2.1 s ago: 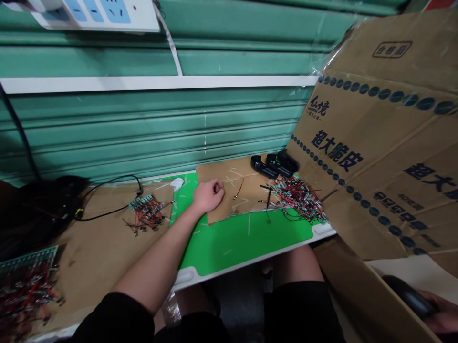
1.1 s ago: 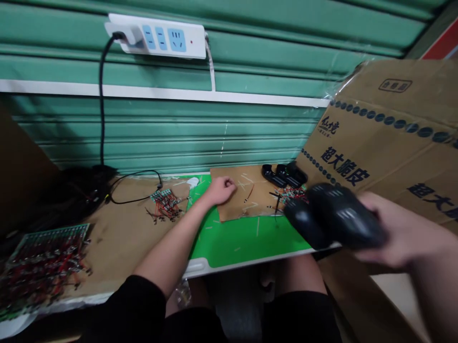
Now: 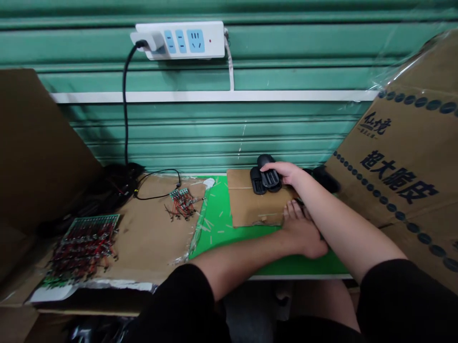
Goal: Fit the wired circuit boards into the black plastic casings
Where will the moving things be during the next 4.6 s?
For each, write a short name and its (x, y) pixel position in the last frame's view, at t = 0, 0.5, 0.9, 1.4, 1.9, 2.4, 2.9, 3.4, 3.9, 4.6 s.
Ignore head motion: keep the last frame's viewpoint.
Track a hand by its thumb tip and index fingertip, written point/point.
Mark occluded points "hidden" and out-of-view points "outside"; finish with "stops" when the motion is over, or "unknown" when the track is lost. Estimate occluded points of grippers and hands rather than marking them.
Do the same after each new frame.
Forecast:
black plastic casing: (258, 181) (260, 181) (260, 181) (260, 181) (257, 174) (247, 193) (246, 208) stops
black plastic casing: (269, 173) (279, 175) (276, 180) stops
strip of wired circuit boards: (182, 202) (182, 202) (182, 202) (187, 196) (195, 174) (199, 179) (200, 178) (211, 185) (220, 198) (225, 205)
left hand: (329, 243)/(304, 205) (284, 216)/(280, 217) (184, 192)/(187, 191) (185, 184)/(186, 183) (185, 162)/(183, 158) (184, 174)/(184, 170) (186, 170)/(186, 168) (199, 174)/(199, 174) (216, 176)/(216, 176) (227, 183)/(227, 182)
right hand: (259, 172)/(261, 173) (267, 178)/(275, 174) (268, 183)/(277, 175) (275, 188)/(282, 179) (256, 187)/(259, 183) (258, 200)/(253, 192) (258, 216)/(248, 204) (251, 202)/(254, 202) (249, 196)/(248, 192) (244, 197)/(244, 199)

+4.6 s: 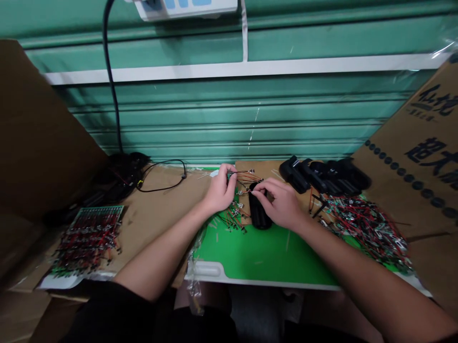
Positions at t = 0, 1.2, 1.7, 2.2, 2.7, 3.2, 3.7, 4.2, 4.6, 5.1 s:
strip of wired circuit boards: (234, 202) (236, 205) (235, 202) (234, 209) (226, 197) (197, 190) stops
short section of wired circuit boards: hidden hidden hidden hidden hidden (204, 156) (256, 181) stops
left hand: (236, 175)/(236, 174) (250, 195)/(236, 185) (245, 178)/(228, 175) (239, 188)/(236, 184) (225, 175)/(220, 172) (209, 156)/(203, 154) (265, 169)/(255, 170) (261, 182)/(255, 177) (264, 186)/(257, 184) (261, 185)/(256, 183)
right hand: (255, 192)/(254, 193) (256, 193)/(254, 194) (251, 200)/(247, 200) (250, 209)/(246, 196) (252, 213)/(254, 182) (255, 241)/(248, 183) (257, 186)/(252, 181) (259, 184)/(260, 185) (260, 186)/(260, 189) (261, 184)/(262, 194)

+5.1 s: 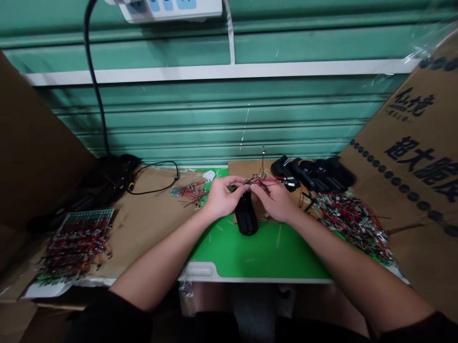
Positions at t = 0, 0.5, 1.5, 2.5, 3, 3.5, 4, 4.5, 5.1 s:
black plastic casing: (245, 212) (245, 212) (245, 212) (238, 194) (239, 189) (248, 186) stops
short section of wired circuit boards: (248, 182) (224, 161) (236, 175) (247, 172) (247, 172) hidden hidden hidden hidden
small wired circuit board: hidden (255, 185) (258, 179) (259, 179) (254, 176) (256, 181) (255, 183) stops
left hand: (251, 185)/(247, 183) (227, 167)/(222, 168) (236, 173)/(233, 179) (241, 177)/(238, 186) (238, 172)/(240, 177) (252, 186)/(248, 181) (254, 188)/(251, 182) stops
right hand: (251, 184)/(253, 193) (254, 189)/(258, 194) (259, 181)/(257, 180) (257, 178)/(258, 177) (251, 178)/(253, 173) (254, 184)/(254, 179) stops

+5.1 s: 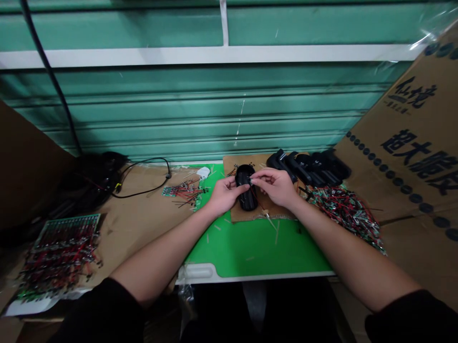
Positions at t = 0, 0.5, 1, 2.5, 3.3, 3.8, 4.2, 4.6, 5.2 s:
black plastic casing: (246, 188) (247, 187) (248, 189) (246, 189) (245, 190) (247, 193) (240, 184) (236, 181) (244, 185)
small wired circuit board: (250, 181) (251, 181) (251, 182) (250, 182) (249, 184) (250, 187) (243, 179) (237, 176) (247, 181)
left hand: (253, 187)/(249, 181) (252, 187)/(248, 182) (252, 188)/(249, 181) (252, 188)/(249, 180) (250, 185)/(247, 179) (253, 187)/(248, 183) (242, 178)/(238, 177) (236, 175)/(231, 174) (250, 184)/(240, 177)
right hand: (250, 180)/(250, 179) (251, 181)/(250, 179) (251, 181)/(251, 179) (250, 181)/(251, 180) (246, 186)/(252, 191) (247, 188)/(256, 195) (247, 188)/(248, 191) (248, 190)/(250, 192) (245, 192)/(250, 182)

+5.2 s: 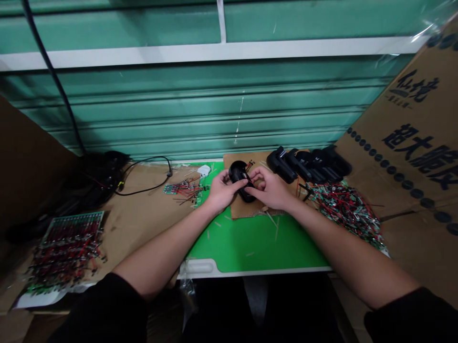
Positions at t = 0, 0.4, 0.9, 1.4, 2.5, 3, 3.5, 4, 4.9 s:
black plastic casing: (242, 181) (241, 177) (225, 163) (212, 159) (205, 160) stops
black plastic casing: (281, 166) (281, 166) (277, 160) (277, 162) (260, 179) (249, 190) stops
short section of wired circuit boards: (250, 165) (250, 165) (250, 165) (250, 165) (231, 168) (244, 173) (244, 178) (240, 172) (231, 185)
small wired circuit board: (247, 178) (247, 177) (229, 167) hidden hidden hidden hidden hidden hidden
small wired circuit board: hidden hidden hidden hidden hidden hidden hidden (248, 180) (261, 171)
left hand: (249, 181)/(239, 174) (248, 182)/(237, 174) (228, 170)/(218, 157) (210, 164)/(202, 152) (227, 169)/(223, 165) (247, 177)/(241, 171) (251, 182)/(247, 176) (244, 177)/(239, 171) (230, 181)/(231, 180)
right hand: (244, 189)/(250, 180) (248, 184)/(253, 181) (266, 170)/(268, 166) (278, 170)/(281, 165) (256, 187)/(253, 180) (247, 181)/(243, 176) (247, 180)/(248, 185) (248, 180)/(247, 183) (258, 174)/(264, 170)

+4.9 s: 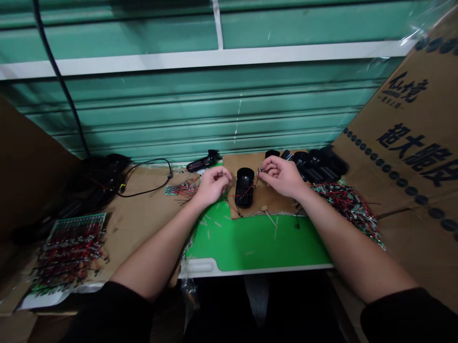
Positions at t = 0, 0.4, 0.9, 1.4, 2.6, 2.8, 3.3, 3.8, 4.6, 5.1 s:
black plastic casing: (245, 188) (245, 188) (245, 188) (245, 187) (239, 175) (238, 175) (238, 175) (239, 176) (243, 180) (243, 179)
short section of wired circuit boards: (230, 185) (225, 196) (229, 210) (234, 223) stops
small wired circuit board: (259, 171) (251, 178) (239, 194) (261, 171) (252, 175) (252, 177) (255, 180) (254, 183) (251, 176) (250, 175)
left hand: (229, 182)/(230, 181) (228, 166)/(224, 184) (232, 169)/(227, 189) (251, 189)/(234, 188) (247, 178)/(238, 177) (247, 177)/(241, 177) (247, 178)/(242, 178) (249, 181)/(242, 179) (254, 186)/(246, 178) (254, 187)/(246, 178)
right hand: (256, 175)/(263, 170) (252, 180)/(250, 176) (239, 192)/(240, 188) (259, 165)/(262, 163) (253, 173)/(253, 173) (252, 175)/(253, 172) (256, 180)/(252, 176) (256, 184)/(250, 179) (250, 177)/(249, 174) (250, 176)/(250, 174)

